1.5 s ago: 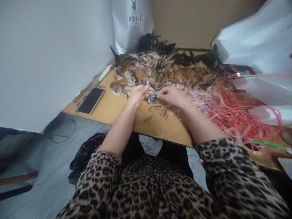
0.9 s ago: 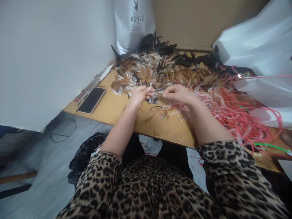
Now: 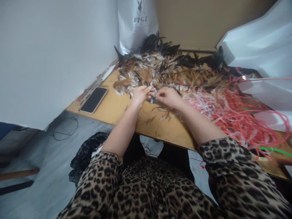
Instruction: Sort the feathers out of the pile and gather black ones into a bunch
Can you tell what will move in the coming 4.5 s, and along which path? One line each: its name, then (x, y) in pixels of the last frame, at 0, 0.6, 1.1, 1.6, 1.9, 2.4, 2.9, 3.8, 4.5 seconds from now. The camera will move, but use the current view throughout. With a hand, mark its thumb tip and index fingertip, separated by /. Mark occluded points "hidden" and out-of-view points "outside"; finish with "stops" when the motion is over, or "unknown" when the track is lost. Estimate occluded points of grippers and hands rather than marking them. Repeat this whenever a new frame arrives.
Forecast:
bunch of brown and black feathers: (147, 80) (157, 84) (159, 84) (145, 80) (145, 79) (148, 81) (147, 80) (152, 83) (152, 83)
left hand: (153, 86)/(153, 88) (160, 92)/(158, 96) (160, 94)/(158, 98) (150, 85)/(150, 88) (149, 85)/(150, 88) (153, 88)/(153, 90) (152, 86)/(152, 89) (158, 90)/(156, 93) (156, 90)/(155, 92)
right hand: (156, 98)/(157, 99) (162, 95)/(161, 97) (161, 90)/(161, 91) (158, 102)/(159, 102) (159, 100)/(160, 102) (162, 91)/(165, 92) (164, 87)/(169, 88) (156, 91)/(161, 93) (157, 89)/(162, 92)

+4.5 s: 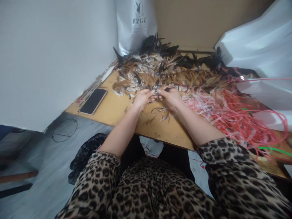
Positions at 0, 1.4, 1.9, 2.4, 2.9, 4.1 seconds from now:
left hand: (155, 91)/(155, 93) (152, 89)/(153, 88) (154, 89)/(155, 91) (160, 93)/(159, 96) (159, 94)/(160, 96) (157, 92)/(158, 95)
right hand: (157, 90)/(162, 93) (163, 87)/(167, 89) (162, 87)/(167, 89) (160, 88)/(162, 92) (162, 87)/(162, 88) (160, 90)/(160, 89)

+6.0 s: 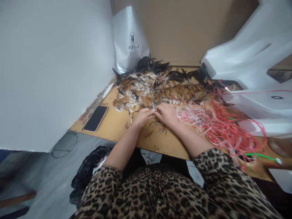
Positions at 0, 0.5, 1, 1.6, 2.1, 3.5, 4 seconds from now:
bunch of brown and black feathers: (150, 102) (155, 104) (156, 105) (156, 104) (149, 101) (146, 99) (133, 97)
left hand: (155, 110)/(154, 112) (158, 113)/(158, 115) (160, 114)/(158, 118) (158, 113)/(158, 114) (153, 108)/(154, 109) (152, 106)/(152, 108) (140, 102)/(140, 104)
right hand: (154, 112)/(156, 110) (156, 111)/(159, 113) (154, 111)/(160, 114) (155, 109)/(158, 112) (153, 113)/(153, 107) (165, 98)/(165, 101) (154, 113)/(152, 102)

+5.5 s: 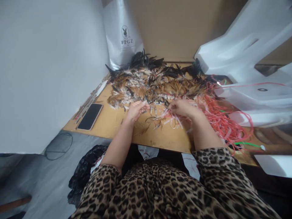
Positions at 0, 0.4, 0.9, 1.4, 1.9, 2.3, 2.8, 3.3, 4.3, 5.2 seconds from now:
bunch of brown and black feathers: (139, 96) (139, 95) (141, 95) (144, 97) (145, 98) (153, 102) (152, 101) (153, 102) (155, 104) (165, 115)
pink plastic tie strip: (169, 111) (171, 98) (163, 101) (155, 106) (156, 109) (157, 112) (155, 109) (155, 109) (155, 111) (158, 113)
left hand: (146, 103)/(146, 106) (145, 103)/(146, 104) (145, 103)/(146, 105) (149, 106)/(151, 107) (149, 108)/(149, 110) (153, 112)/(154, 114) (153, 110)/(154, 112) (154, 111)/(154, 114) (155, 112)/(153, 116) (160, 117)/(158, 121)
right hand: (174, 111)/(171, 111) (174, 97)/(175, 99) (164, 102)/(165, 102) (159, 110)/(157, 111) (158, 114)/(157, 116) (160, 111)/(158, 114) (156, 109)/(156, 111) (154, 109)/(158, 110) (159, 109)/(158, 111) (156, 111)/(156, 112)

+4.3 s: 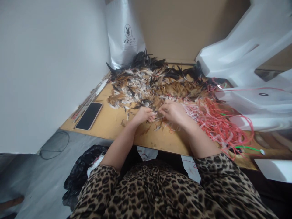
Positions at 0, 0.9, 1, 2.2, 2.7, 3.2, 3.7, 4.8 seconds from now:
bunch of brown and black feathers: (157, 106) (167, 117) (162, 107) (153, 99) (155, 103) (159, 100) (156, 103) (157, 102)
pink plastic tie strip: (157, 113) (160, 115) (161, 114) (153, 107) (153, 109) (155, 109) (153, 110) (157, 109)
left hand: (157, 114)/(155, 118) (162, 119)/(160, 123) (160, 113)/(158, 117) (151, 105)/(152, 106) (154, 111)/(155, 113) (154, 108)/(155, 113) (153, 111)/(152, 116) (153, 106)/(156, 110)
right hand: (161, 111)/(160, 112) (158, 112)/(158, 113) (157, 111)/(158, 112) (158, 108)/(156, 109) (155, 108)/(155, 109) (157, 107)/(158, 107) (154, 110)/(154, 112) (157, 107)/(159, 108)

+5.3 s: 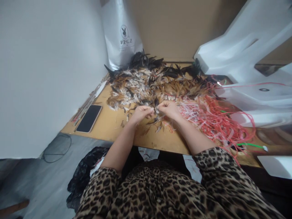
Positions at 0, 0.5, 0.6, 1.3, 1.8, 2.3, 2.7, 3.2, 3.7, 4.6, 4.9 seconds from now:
right hand: (157, 108)/(158, 109) (156, 109)/(157, 110) (156, 109)/(157, 111) (153, 110)/(155, 112) (157, 109)/(154, 108) (158, 109)/(155, 108) (157, 109)/(156, 111) (156, 110)/(152, 108) (155, 112)/(153, 113) (155, 110)/(154, 110) (155, 111)/(153, 110)

